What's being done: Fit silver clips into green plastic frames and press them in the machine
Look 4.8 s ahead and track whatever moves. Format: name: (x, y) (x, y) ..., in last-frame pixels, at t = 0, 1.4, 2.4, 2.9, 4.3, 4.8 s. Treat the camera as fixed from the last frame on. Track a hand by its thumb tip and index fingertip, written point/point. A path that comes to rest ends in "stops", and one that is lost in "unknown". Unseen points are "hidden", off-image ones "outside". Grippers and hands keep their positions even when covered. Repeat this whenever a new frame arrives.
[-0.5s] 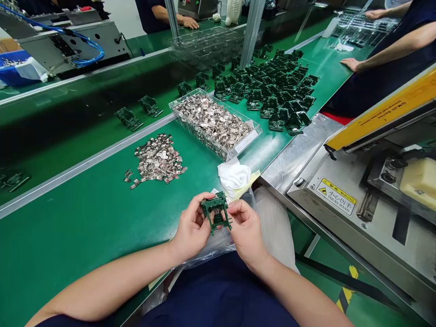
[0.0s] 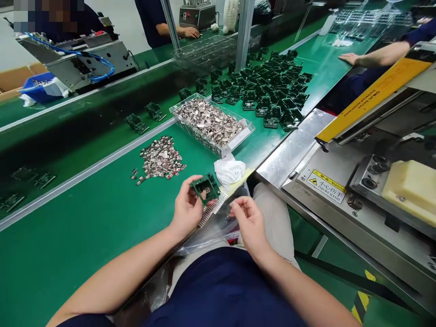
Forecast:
green plastic frame: (205, 189) (208, 188) (209, 192) outside outside hidden
green plastic frame: hidden hidden outside outside (294, 204) (225, 149)
left hand: (210, 191)/(202, 178) (207, 190)/(205, 180) (209, 196)/(208, 182) (351, 226)/(366, 193) (294, 216)/(309, 194) (218, 165)/(227, 138)
right hand: (230, 203)/(231, 206) (228, 201)/(227, 205) (217, 194)/(223, 199) outside unknown

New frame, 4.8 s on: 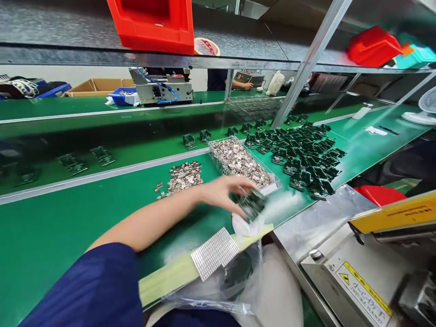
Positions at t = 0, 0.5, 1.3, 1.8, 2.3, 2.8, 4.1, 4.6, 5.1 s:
green plastic frame: (251, 203) (161, 143) (173, 143) stops
green plastic frame: (102, 155) (102, 155) (122, 191) (123, 215) (150, 205) (169, 214) (222, 250) (220, 254) (226, 268)
small silver clip: hidden hidden (202, 201) (186, 220) (176, 247) (159, 294) hidden hidden hidden
left hand: (243, 220)/(259, 196) (166, 147)/(154, 138) (128, 191)/(117, 182) (132, 225)/(119, 201) (163, 217)/(151, 205) (178, 225)/(170, 205) (218, 256)/(220, 237) (218, 256)/(219, 240) (222, 272)/(225, 252)

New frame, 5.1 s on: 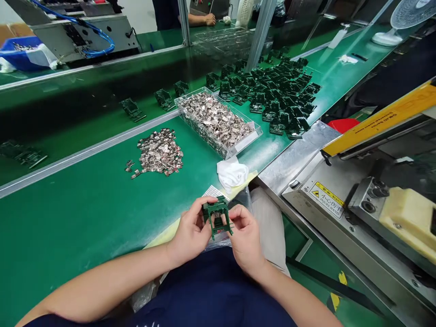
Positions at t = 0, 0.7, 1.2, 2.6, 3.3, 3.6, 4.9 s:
green plastic frame: hidden hidden hidden outside outside outside (292, 208)
green plastic frame: (217, 216) (211, 188) (214, 189) (219, 194) (248, 212) (412, 279) hidden
left hand: (217, 220)/(216, 203) (216, 191)/(208, 180) (218, 190)/(211, 179) (215, 198)/(215, 184) (238, 214)/(244, 195) (336, 242)/(369, 218) (298, 221)/(306, 197)
right hand: (219, 215)/(228, 222) (215, 214)/(214, 223) (216, 221)/(214, 232) (224, 195)/(222, 201) (249, 228)/(259, 193) (431, 305)/outside unknown

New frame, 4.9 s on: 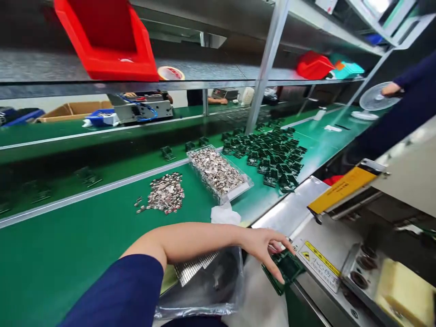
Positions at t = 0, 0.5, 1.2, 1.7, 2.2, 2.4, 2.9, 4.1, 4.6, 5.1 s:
green plastic frame: (284, 270) (237, 202) (160, 155) stops
green plastic frame: (87, 177) (87, 177) (87, 177) (84, 172) (93, 180) (142, 197) (183, 218) (188, 225) (187, 231) (196, 234)
small silver clip: hidden hidden hidden (181, 187) (183, 193) (191, 212) (201, 227) hidden hidden hidden
left hand: (281, 284)/(295, 257) (225, 217)/(236, 193) (140, 167)/(131, 162) (106, 179)/(82, 172) (125, 187)/(108, 186) (161, 209)/(151, 201) (194, 233)/(191, 212) (193, 233)/(195, 219) (193, 238)/(194, 225) (201, 239)/(199, 226)

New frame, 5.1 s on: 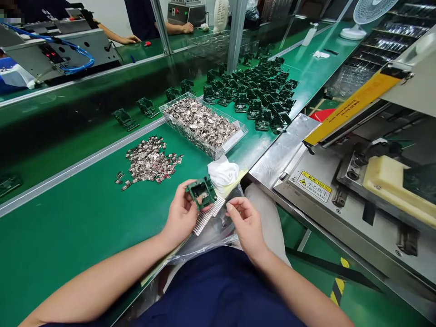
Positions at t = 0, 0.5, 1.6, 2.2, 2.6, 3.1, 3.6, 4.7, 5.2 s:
green plastic frame: hidden hidden hidden (429, 199) (429, 199) (429, 199) (429, 199) (283, 205) (279, 195)
green plastic frame: (202, 193) (205, 188) (210, 192) (213, 195) (226, 201) (257, 208) (368, 253) outside hidden
left hand: (206, 196)/(200, 184) (207, 191)/(201, 179) (206, 198)/(204, 182) (207, 199)/(207, 184) (227, 205)/(224, 189) (259, 212)/(257, 194) (357, 243)/(368, 213) (288, 216)/(300, 196) (277, 203)/(290, 184)
right hand: (223, 206)/(225, 207) (212, 214)/(212, 226) (210, 192)/(212, 201) (216, 194)/(217, 202) (232, 200)/(240, 200) (262, 206)/(270, 209) (392, 284)/(412, 243) unknown

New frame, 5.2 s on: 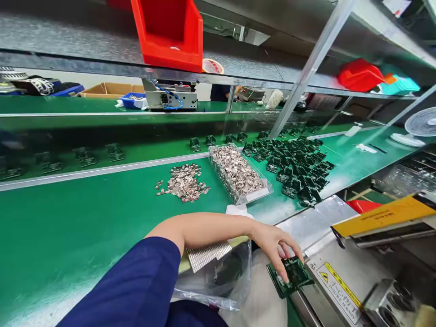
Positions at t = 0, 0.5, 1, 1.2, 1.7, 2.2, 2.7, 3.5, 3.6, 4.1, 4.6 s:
green plastic frame: (290, 275) (167, 144) (177, 144) stops
green plastic frame: (114, 152) (114, 152) (114, 152) (114, 145) (112, 156) (98, 198) (97, 204) (180, 220) (181, 220) (185, 225) (184, 224)
small silver clip: hidden hidden (208, 190) (212, 193) (196, 208) hidden hidden (194, 232) (192, 232) hidden hidden
left hand: (284, 281)/(304, 268) (174, 145)/(165, 139) (141, 158)/(134, 150) (125, 157)/(102, 143) (126, 162)/(105, 155) (121, 210)/(97, 187) (125, 216)/(98, 186) (192, 239)/(189, 215) (192, 238)/(190, 215) (190, 236)/(194, 220) (188, 233)/(192, 220)

